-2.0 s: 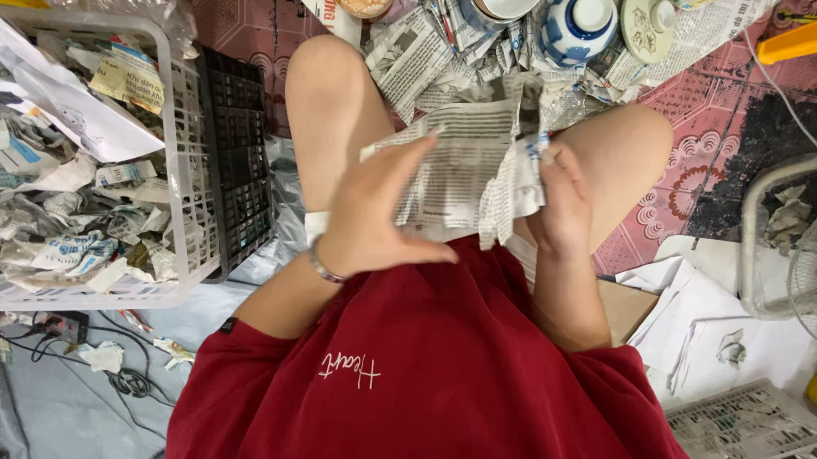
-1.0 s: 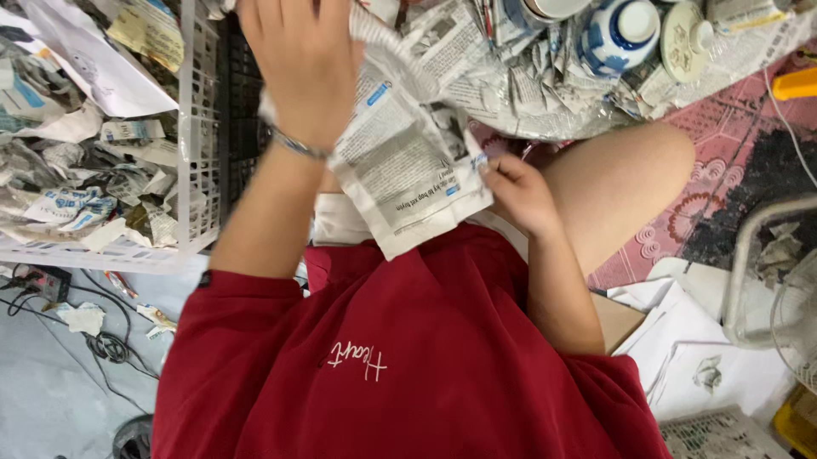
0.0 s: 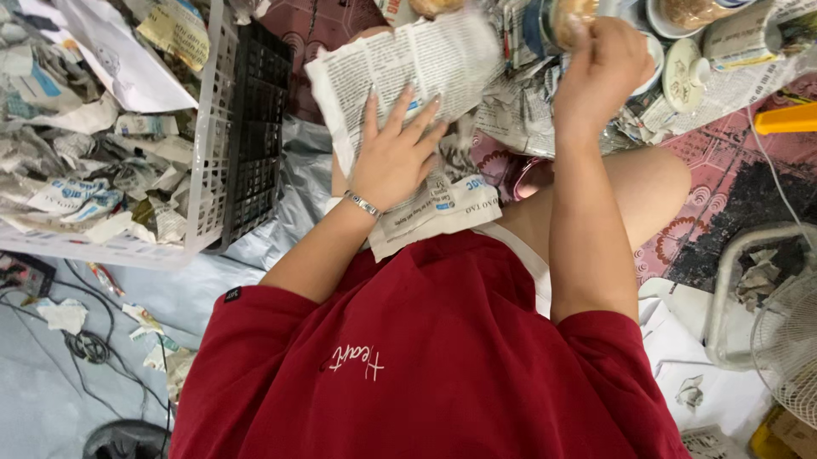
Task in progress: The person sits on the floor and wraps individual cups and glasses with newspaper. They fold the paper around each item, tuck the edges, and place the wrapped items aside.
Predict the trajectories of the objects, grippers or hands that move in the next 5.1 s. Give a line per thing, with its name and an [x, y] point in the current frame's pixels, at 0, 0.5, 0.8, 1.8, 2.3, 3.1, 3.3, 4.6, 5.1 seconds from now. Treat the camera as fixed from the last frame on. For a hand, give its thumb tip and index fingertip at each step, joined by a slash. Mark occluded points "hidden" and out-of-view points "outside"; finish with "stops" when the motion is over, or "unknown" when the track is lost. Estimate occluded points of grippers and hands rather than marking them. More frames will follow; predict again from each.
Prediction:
newspaper sheet: [406, 121] [385, 120] [377, 118] [412, 136] [413, 156] [412, 171] [411, 177] [364, 146] [377, 141]
small orange and white ceramic cup: [571, 20] [395, 116] [407, 137] [414, 144] [396, 160] [387, 157] [387, 157] hidden hidden
left hand: [434, 159]/[443, 119] [439, 173]/[440, 166] [431, 202]/[423, 182] [429, 180]/[397, 111] [425, 184]/[381, 117] [400, 186]/[393, 136] [398, 189]/[398, 137] [335, 185]/[337, 130] [388, 174]/[372, 126]
right hand: [573, 33]/[582, 30] [408, 152]/[408, 140] [426, 174]/[419, 163] [457, 93]/[461, 76] [466, 141]/[449, 125] [489, 168]/[458, 145] [452, 170]/[434, 159] [417, 181]/[406, 168] [418, 179]/[407, 171]

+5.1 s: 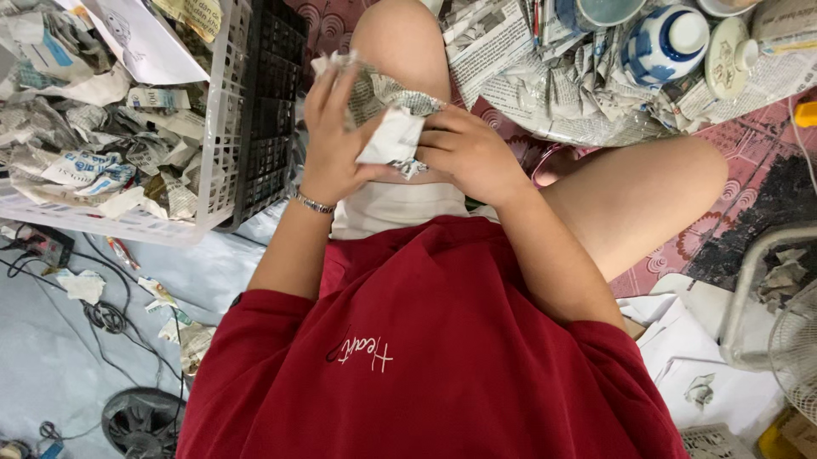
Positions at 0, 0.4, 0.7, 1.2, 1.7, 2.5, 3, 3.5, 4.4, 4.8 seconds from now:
newspaper sheet: [389, 121] [407, 124] [399, 115] [394, 132] [428, 182] [457, 171] [457, 181] [463, 180] [479, 174] [489, 171]
left hand: [399, 157]/[385, 105] [402, 122]/[410, 56] [397, 119]/[354, 39] [392, 168]/[385, 104] [435, 195]/[425, 169] [437, 125]/[442, 137] [456, 141]/[459, 155] [454, 134]/[449, 154] [479, 143]/[486, 150] [465, 130]/[488, 136]
right hand: [429, 164]/[419, 155] [423, 167]/[426, 143] [410, 173]/[413, 123] [420, 187]/[422, 166] [444, 219]/[440, 196] [493, 158]/[486, 147] [485, 173]/[486, 160] [488, 171]/[490, 162] [520, 150]/[504, 143] [529, 152]/[508, 138]

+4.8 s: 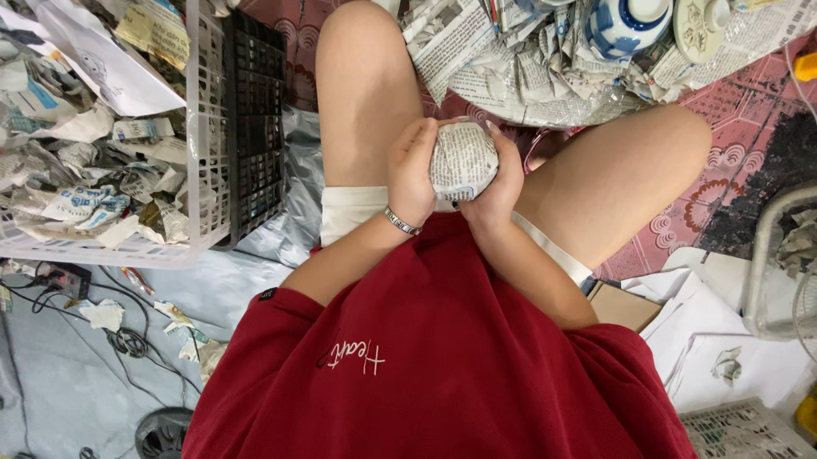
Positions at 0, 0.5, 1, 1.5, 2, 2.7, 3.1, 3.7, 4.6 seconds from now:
newspaper sheet: [462, 161] [458, 162] [436, 195] [447, 190] [451, 182] [448, 177] [452, 177] [446, 170] outside
left hand: [429, 124]/[454, 126] [424, 126]/[443, 130] [424, 157]/[416, 156] [442, 174]/[440, 164] [437, 178]/[440, 151] [438, 162]/[447, 143] [439, 165]/[446, 145] [428, 147]/[443, 143] [409, 104]/[410, 100]
right hand: [500, 135]/[476, 124] [496, 142]/[483, 136] [453, 175]/[465, 197] [470, 165]/[474, 189] [484, 155]/[471, 169] [470, 164]/[483, 148] [475, 161]/[478, 153] [443, 200]/[465, 125] [546, 6]/outside

